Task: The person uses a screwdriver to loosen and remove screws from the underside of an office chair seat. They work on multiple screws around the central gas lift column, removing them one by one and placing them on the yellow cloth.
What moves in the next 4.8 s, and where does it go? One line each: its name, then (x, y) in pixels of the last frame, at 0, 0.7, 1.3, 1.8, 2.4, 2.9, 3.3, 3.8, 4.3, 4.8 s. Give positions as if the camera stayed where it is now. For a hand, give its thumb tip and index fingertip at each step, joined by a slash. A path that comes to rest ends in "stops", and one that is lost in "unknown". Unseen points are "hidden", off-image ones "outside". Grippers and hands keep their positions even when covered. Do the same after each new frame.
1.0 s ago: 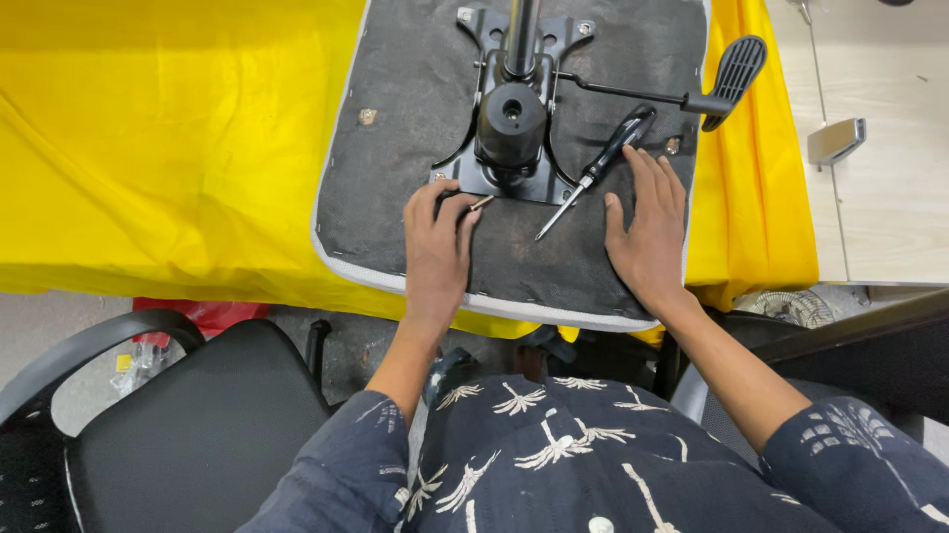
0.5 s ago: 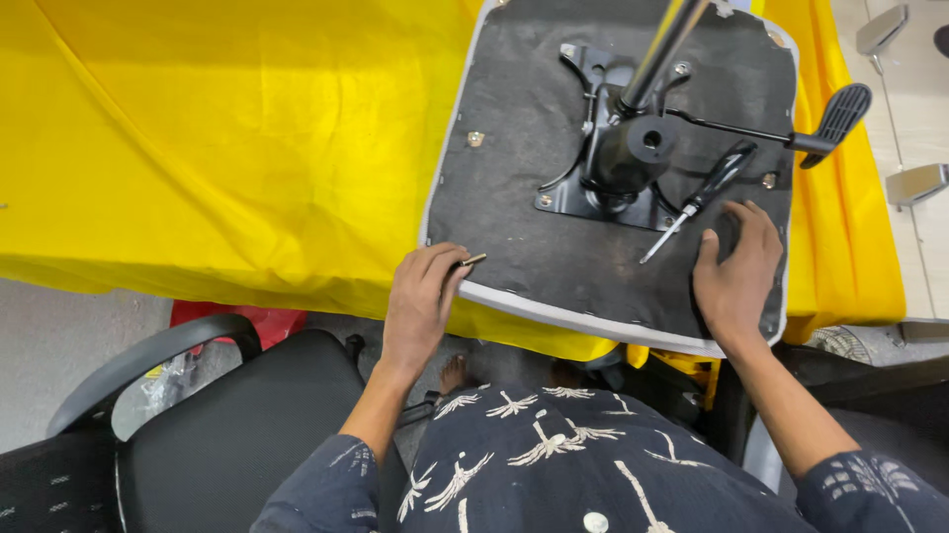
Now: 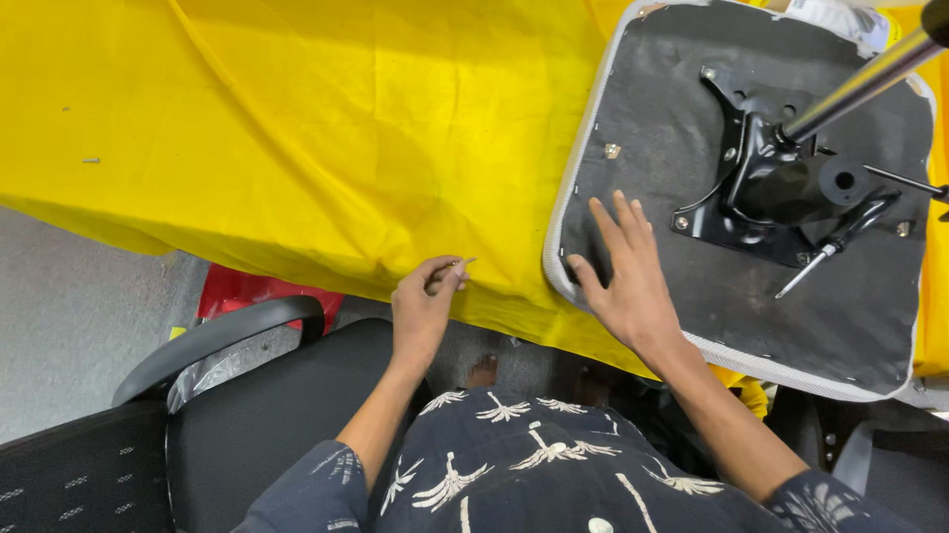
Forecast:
small metal screw: (464, 265) (393, 136) (385, 132) stops
black-handled screwdriver: (839, 240) (839, 240) (839, 240) (839, 240) (839, 240) (839, 240) (814, 246) (811, 246) (834, 270) (801, 241)
left hand: (457, 270)/(458, 262) (424, 156)/(408, 146) (412, 236)/(394, 200) (416, 245)/(390, 211) (489, 187)/(446, 172) (591, 224)/(549, 185) (629, 254)/(622, 205) (637, 256)/(629, 205) (638, 255)/(627, 204) (638, 256)/(651, 223)
right hand: (576, 262)/(595, 206) (540, 265)/(552, 214) (539, 268)/(554, 220) (591, 269)/(606, 212) (618, 290)/(605, 243) (715, 289)/(724, 267) (765, 283)/(807, 257) (760, 259)/(753, 243) (729, 264)/(738, 261) (700, 243)/(706, 235)

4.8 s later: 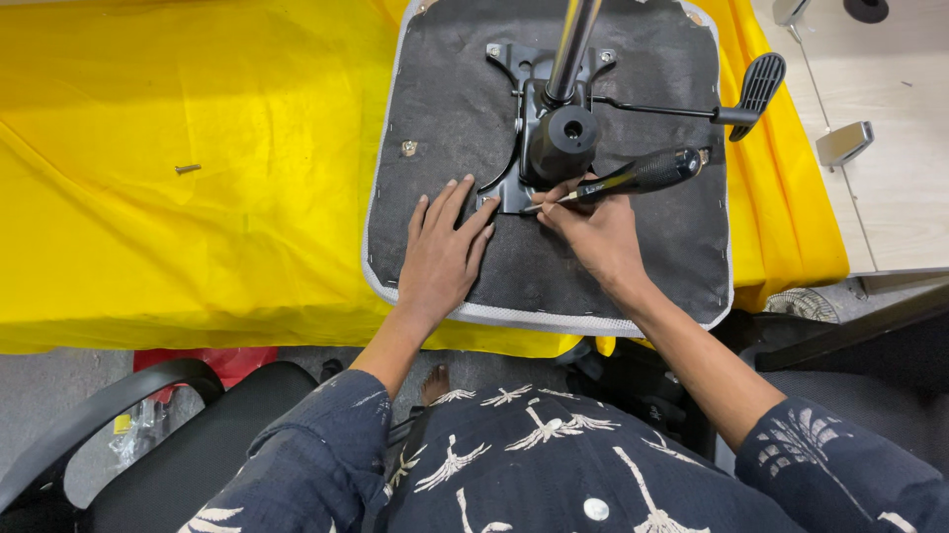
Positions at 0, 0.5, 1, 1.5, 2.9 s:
black-handled screwdriver: (615, 182) (571, 179) (534, 181) (531, 162) (507, 146)
left hand: (489, 232)/(493, 197) (491, 226)/(472, 188) (488, 225)/(480, 187) (488, 223)/(482, 185) (487, 212)/(481, 202)
right hand: (546, 206)/(550, 197) (531, 189)/(544, 177) (502, 194)/(515, 178) (503, 186)/(512, 164) (492, 185)/(497, 158)

